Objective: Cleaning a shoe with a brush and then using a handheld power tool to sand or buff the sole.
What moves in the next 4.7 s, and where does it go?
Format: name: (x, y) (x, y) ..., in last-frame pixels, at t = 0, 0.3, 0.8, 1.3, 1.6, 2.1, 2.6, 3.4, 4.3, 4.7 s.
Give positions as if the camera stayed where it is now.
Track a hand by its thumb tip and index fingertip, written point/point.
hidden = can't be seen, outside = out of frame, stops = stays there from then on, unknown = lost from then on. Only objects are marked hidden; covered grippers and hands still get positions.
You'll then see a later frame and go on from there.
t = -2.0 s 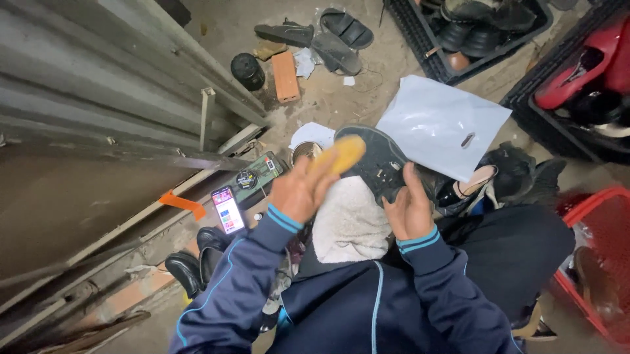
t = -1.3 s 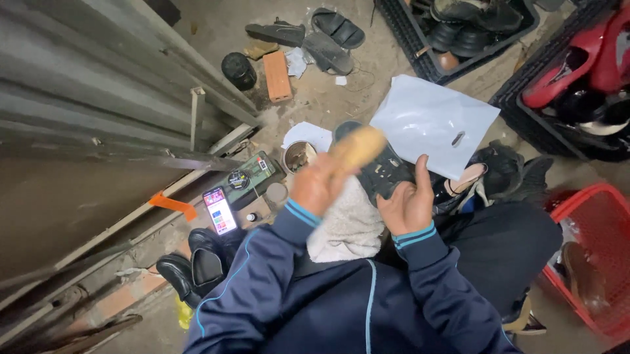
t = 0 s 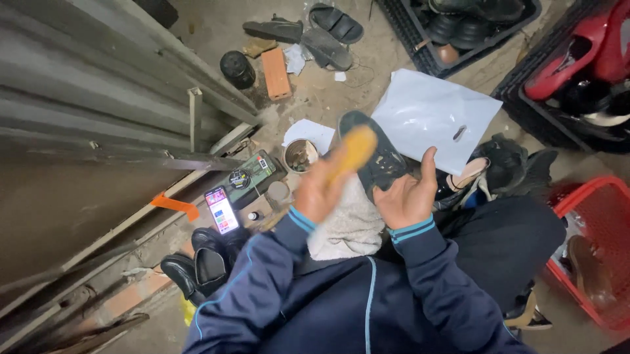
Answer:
yellow wooden shoe brush: (349, 155) (325, 139) (316, 147) (330, 168) (341, 172) (319, 156) (323, 168) (329, 172) (345, 171) (352, 176)
dark grey lace-up sneaker: (376, 157) (368, 160) (364, 163) (391, 191) (399, 189) (393, 179) (396, 171) (362, 192) (373, 199) (369, 199)
left hand: (351, 171)/(345, 158) (327, 154)/(316, 131) (319, 162)/(305, 142) (327, 184)/(323, 163) (339, 192)/(334, 169) (323, 173)/(313, 152) (322, 190)/(316, 162) (325, 192)/(322, 163) (343, 193)/(338, 169) (349, 199)/(345, 178)
right hand: (434, 140)/(394, 146) (430, 141)/(397, 170) (389, 166)/(393, 170) (362, 221)/(369, 217) (371, 214)/(375, 211) (376, 205)/(375, 190) (403, 172)/(403, 207) (386, 143)/(366, 171) (384, 152)/(382, 175) (395, 141)/(384, 151)

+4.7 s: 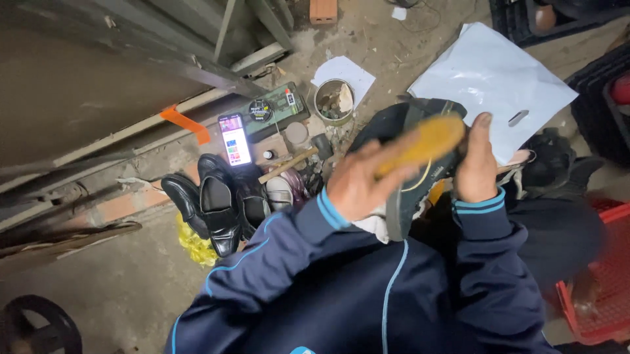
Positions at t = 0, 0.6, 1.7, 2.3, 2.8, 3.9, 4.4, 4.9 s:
yellow wooden shoe brush: (421, 146) (412, 110) (413, 124) (393, 122) (383, 142) (387, 138) (322, 130) (329, 213)
dark grey lace-up sneaker: (421, 174) (426, 175) (425, 176) (418, 163) (451, 120) (499, 174) (514, 171) (439, 125)
white towel: (374, 220) (374, 220) (374, 220) (374, 220) (374, 220) (420, 201) (436, 204) (436, 204)
left hand: (411, 172)/(410, 145) (404, 138)/(404, 105) (411, 149)/(395, 132) (386, 142)/(388, 108) (375, 162)/(376, 125) (370, 161)/(374, 144) (322, 161)/(319, 140) (309, 229)/(302, 222)
right hand: (485, 116)/(452, 123) (490, 117)/(449, 120) (488, 119)/(442, 119) (456, 131)/(431, 125) (407, 160)/(416, 145) (497, 171)/(492, 174) (502, 179)/(496, 179) (386, 183)/(408, 175)

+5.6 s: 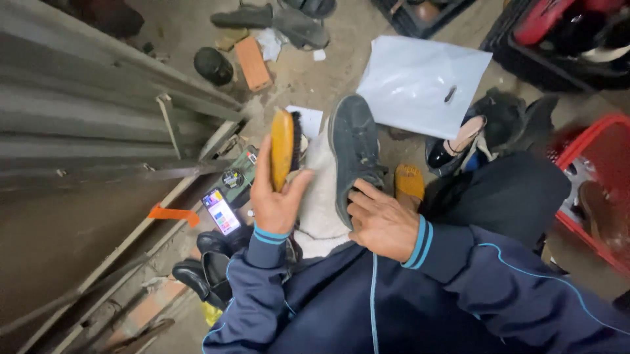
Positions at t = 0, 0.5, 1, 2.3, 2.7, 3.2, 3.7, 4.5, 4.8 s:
yellow wooden shoe brush: (285, 148) (311, 153) (313, 147) (320, 158) (318, 160) (302, 162) (319, 156) (303, 163) (310, 163)
dark grey lace-up sneaker: (354, 157) (334, 153) (335, 163) (339, 165) (342, 166) (337, 165) stops
left hand: (313, 173)/(268, 138) (332, 182)/(295, 136) (334, 173)/(298, 131) (335, 182)/(310, 161) (330, 180)/(311, 168) (313, 183)/(302, 176) (326, 180)/(318, 176) (322, 182)/(316, 187) (325, 176)/(322, 178)
right hand: (340, 226)/(346, 224) (333, 225)/(333, 205) (341, 166)/(338, 142) (363, 160)/(352, 158) (360, 176)/(372, 140) (362, 175)/(360, 154) (339, 180)/(345, 165) (355, 169)/(348, 155) (340, 173)/(339, 168)

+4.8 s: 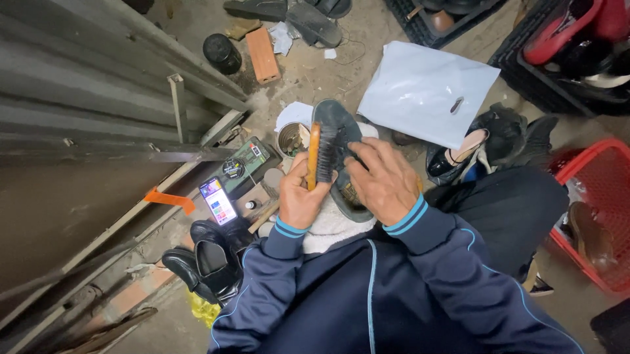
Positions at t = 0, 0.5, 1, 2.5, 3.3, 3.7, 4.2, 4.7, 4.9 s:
yellow wooden shoe brush: (318, 155) (316, 154) (318, 154) (300, 178) (296, 175) (312, 174) (309, 174) (347, 174) (336, 172)
left hand: (332, 169)/(329, 171) (329, 167)/(321, 169) (330, 170)/(322, 174) (326, 179)/(326, 172) (321, 176)/(319, 163) (330, 175)/(323, 159) (334, 174)/(327, 154) (325, 186)/(342, 168) (341, 184)/(338, 178)
right hand: (348, 168)/(348, 162) (349, 164)/(354, 161) (353, 158)/(351, 157) (359, 181)/(356, 175) (365, 167)/(361, 158) (350, 183)/(352, 158) (355, 183)/(358, 155) (354, 186)/(366, 149) (353, 185)/(364, 152)

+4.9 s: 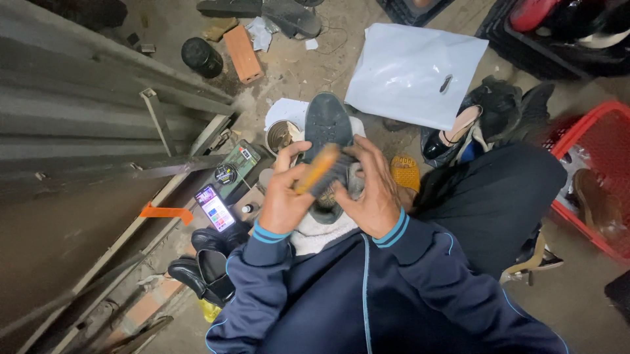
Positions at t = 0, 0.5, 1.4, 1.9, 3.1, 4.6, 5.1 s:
yellow wooden shoe brush: (321, 171) (254, 177) (252, 183) (340, 171) (317, 154) (289, 167) (300, 162)
dark grey lace-up sneaker: (328, 152) (323, 158) (326, 157) (329, 153) (339, 151) (336, 162) (333, 160)
left hand: (327, 183)/(324, 177) (283, 173)/(258, 144) (286, 186)/(257, 160) (325, 174)/(339, 167) (329, 167)/(317, 150) (307, 173)/(291, 149) (306, 173)/(299, 159)
right hand: (339, 183)/(346, 148) (342, 172)/(345, 156) (349, 163)/(352, 162) (354, 168)/(352, 158) (348, 163)/(346, 157) (349, 171)/(350, 173) (345, 169)/(368, 147)

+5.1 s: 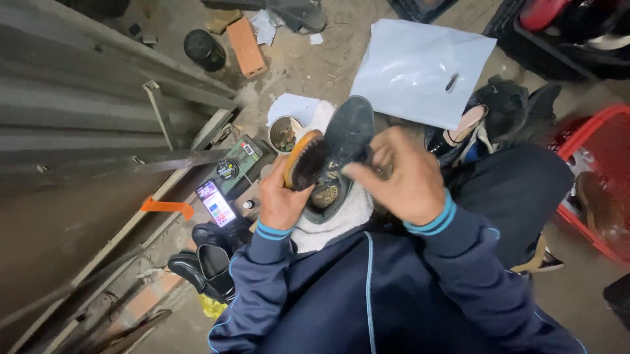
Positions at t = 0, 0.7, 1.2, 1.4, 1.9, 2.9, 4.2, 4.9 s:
yellow wooden shoe brush: (306, 160) (289, 142) (309, 149) (313, 147) (303, 141) (289, 138) (290, 109) (329, 120)
dark grey lace-up sneaker: (340, 159) (341, 159) (343, 159) (340, 162) (337, 162) (335, 165) (337, 135) (370, 91)
left hand: (312, 172)/(305, 157) (307, 161)/(302, 155) (318, 166)/(312, 163) (321, 163)/(312, 152) (326, 167)/(311, 156) (315, 153)/(318, 136) (318, 133)/(320, 121) (366, 145)/(331, 86)
right hand: (352, 168)/(376, 147) (358, 184)/(354, 172) (348, 175)/(350, 170) (358, 153)/(360, 152) (358, 146)/(362, 156) (372, 155)/(368, 155) (351, 197)/(337, 184) (445, 124)/(416, 123)

